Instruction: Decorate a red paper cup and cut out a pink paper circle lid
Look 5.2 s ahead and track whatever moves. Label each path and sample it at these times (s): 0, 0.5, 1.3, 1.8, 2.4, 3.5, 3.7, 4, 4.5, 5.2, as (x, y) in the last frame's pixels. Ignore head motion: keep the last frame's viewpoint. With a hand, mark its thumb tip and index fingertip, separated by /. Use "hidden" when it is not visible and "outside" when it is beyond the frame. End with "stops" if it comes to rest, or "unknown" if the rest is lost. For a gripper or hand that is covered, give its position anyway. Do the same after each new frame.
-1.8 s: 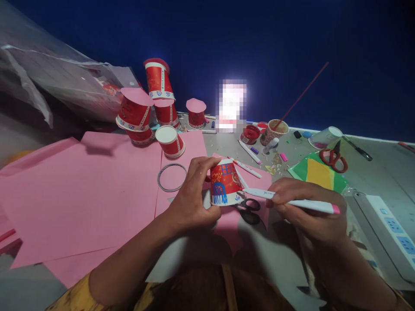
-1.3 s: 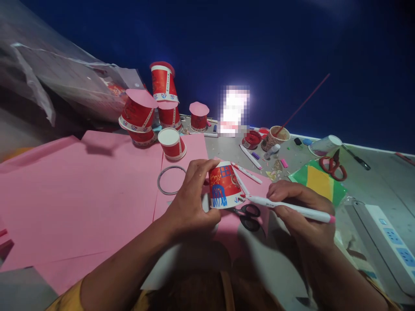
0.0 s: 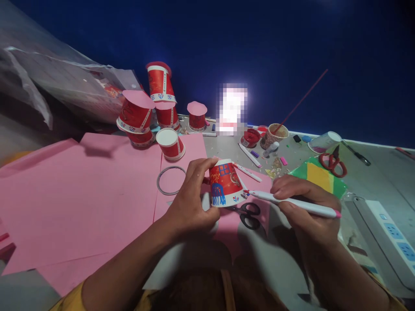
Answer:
red paper cup with blue drawings: (226, 183) (227, 183) (228, 181) (225, 188) (227, 190) (230, 190) (231, 191) (232, 192) (232, 192) (231, 184)
white marker with pink end: (293, 203) (288, 210) (300, 205) (286, 216) (284, 220) (291, 217) (290, 217) (288, 217) (291, 218) (309, 196)
left hand: (214, 204)/(221, 162) (215, 204)/(221, 161) (216, 203)/(219, 161) (212, 209)/(228, 166) (213, 211)/(231, 167) (216, 213)/(230, 169) (218, 214)/(231, 170) (217, 215)/(232, 171) (218, 214)/(232, 170) (227, 205)/(219, 164)
right hand: (276, 201)/(275, 200) (271, 206)/(267, 207) (280, 203)/(279, 203) (267, 217)/(265, 218) (267, 220)/(263, 223) (272, 219)/(272, 222) (271, 220)/(271, 223) (271, 221)/(268, 224) (273, 221)/(271, 225) (302, 198)/(294, 193)

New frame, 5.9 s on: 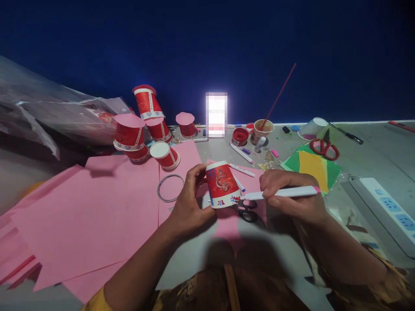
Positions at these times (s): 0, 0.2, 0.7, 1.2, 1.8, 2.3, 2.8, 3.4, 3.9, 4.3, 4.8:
white marker with pink end: (280, 193) (279, 195) (276, 199) (284, 194) (280, 194) (280, 195) (283, 189) (278, 185) (273, 188) (278, 187) (276, 192)
left hand: (219, 203)/(209, 167) (219, 204)/(213, 167) (217, 206)/(218, 169) (220, 207)/(217, 168) (219, 207)/(216, 168) (220, 208)/(216, 169) (219, 209)/(216, 169) (218, 205)/(210, 167) (217, 207)/(212, 169) (218, 208)/(214, 168) (217, 208)/(216, 169)
right hand: (262, 200)/(264, 198) (261, 201)/(263, 204) (258, 208)/(262, 212) (266, 201)/(268, 202) (265, 205)/(266, 203) (266, 206)/(267, 204) (273, 199)/(272, 194) (268, 191)/(267, 187) (262, 196)/(262, 192) (266, 195)/(266, 191) (260, 199)/(261, 199)

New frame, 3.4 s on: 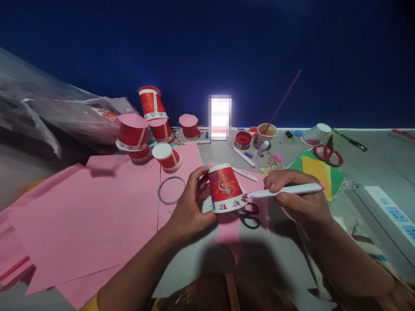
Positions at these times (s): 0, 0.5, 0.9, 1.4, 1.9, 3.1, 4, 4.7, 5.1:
white marker with pink end: (285, 191) (279, 194) (284, 194) (282, 199) (291, 192) (280, 202) (281, 200) (264, 177) (256, 182)
left hand: (221, 209)/(213, 170) (219, 212)/(215, 172) (220, 212)/(217, 171) (219, 213)/(219, 172) (219, 213)/(219, 172) (226, 215)/(221, 176) (228, 216)/(222, 175) (235, 220)/(219, 171) (233, 226)/(216, 166)
right hand: (273, 197)/(272, 192) (267, 202)/(267, 198) (271, 201)/(271, 197) (265, 205)/(266, 206) (275, 198)/(277, 197) (260, 206)/(262, 207) (262, 205)/(264, 205) (251, 231)/(247, 168) (238, 221)/(239, 170)

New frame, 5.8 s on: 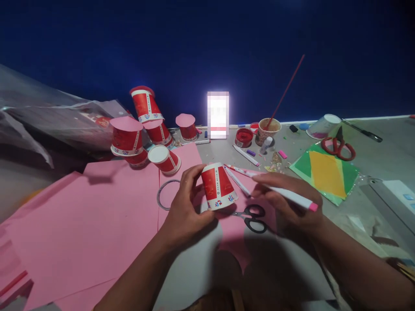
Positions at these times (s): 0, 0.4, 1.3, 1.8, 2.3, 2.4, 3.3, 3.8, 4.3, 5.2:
red paper cup with blue drawings: (218, 186) (218, 181) (225, 188) (226, 189) (226, 190) (226, 190) (227, 194) stops
white marker with pink end: (284, 193) (290, 188) (279, 197) (279, 200) (284, 196) (284, 195) (279, 201) (281, 199) (280, 201) (291, 198)
left hand: (218, 207)/(209, 168) (223, 203)/(204, 165) (222, 219)/(214, 172) (224, 219)/(215, 172) (224, 220)/(216, 171) (224, 220)/(216, 172) (223, 223)/(218, 175) (224, 223)/(219, 174) (224, 223)/(219, 175) (227, 226)/(219, 176)
right hand: (260, 195)/(251, 177) (275, 188)/(270, 186) (266, 205)/(262, 201) (266, 207)/(261, 205) (270, 205)/(269, 202) (271, 204)/(269, 200) (266, 209)/(263, 206) (266, 208)/(266, 204) (262, 209)/(264, 207) (271, 202)/(271, 202)

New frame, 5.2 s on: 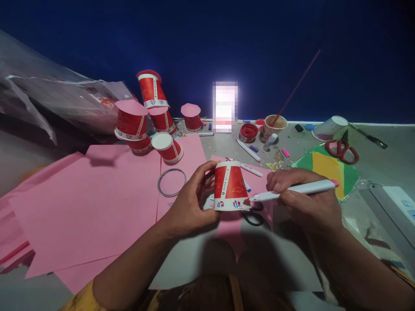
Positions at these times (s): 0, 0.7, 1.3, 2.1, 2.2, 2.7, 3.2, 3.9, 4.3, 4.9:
white marker with pink end: (293, 191) (280, 180) (278, 188) (283, 186) (283, 186) (283, 189) (288, 188) (282, 195) (285, 191) (284, 194)
right hand: (273, 193)/(273, 193) (271, 180)/(268, 183) (264, 190)/(268, 189) (269, 189)/(271, 188) (268, 190)/(271, 189) (264, 193)/(269, 192) (273, 192)/(276, 189) (261, 199)/(266, 199) (265, 196)/(270, 196) (262, 199)/(267, 198)

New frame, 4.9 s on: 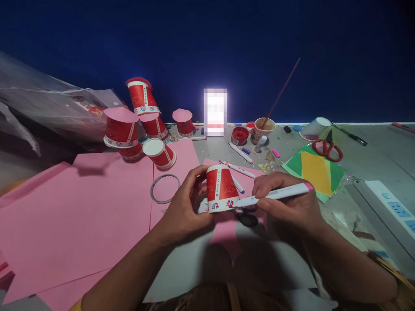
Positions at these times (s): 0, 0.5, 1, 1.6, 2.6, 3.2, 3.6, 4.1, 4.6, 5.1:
red paper cup with blue drawings: (222, 187) (224, 189) (224, 189) (224, 190) (224, 190) (226, 189) (226, 189) (214, 190) stops
white marker with pink end: (273, 195) (275, 193) (281, 189) (275, 191) (279, 189) (256, 176) (248, 177) (252, 178) (264, 192) (257, 197)
left hand: (219, 215)/(213, 170) (222, 215)/(215, 169) (220, 216)/(215, 170) (219, 217)/(214, 171) (219, 219)/(213, 171) (224, 223)/(216, 167) (224, 225)/(212, 162) (216, 210)/(217, 170) (209, 211)/(212, 170) (206, 216)/(215, 172)
right hand: (253, 201)/(257, 200) (257, 198)/(260, 198) (264, 194)/(267, 193) (259, 196)/(262, 196) (262, 193)/(265, 193) (242, 230)/(240, 166) (230, 215)/(231, 167) (234, 214)/(233, 170) (252, 191)/(249, 195) (240, 200)/(242, 201)

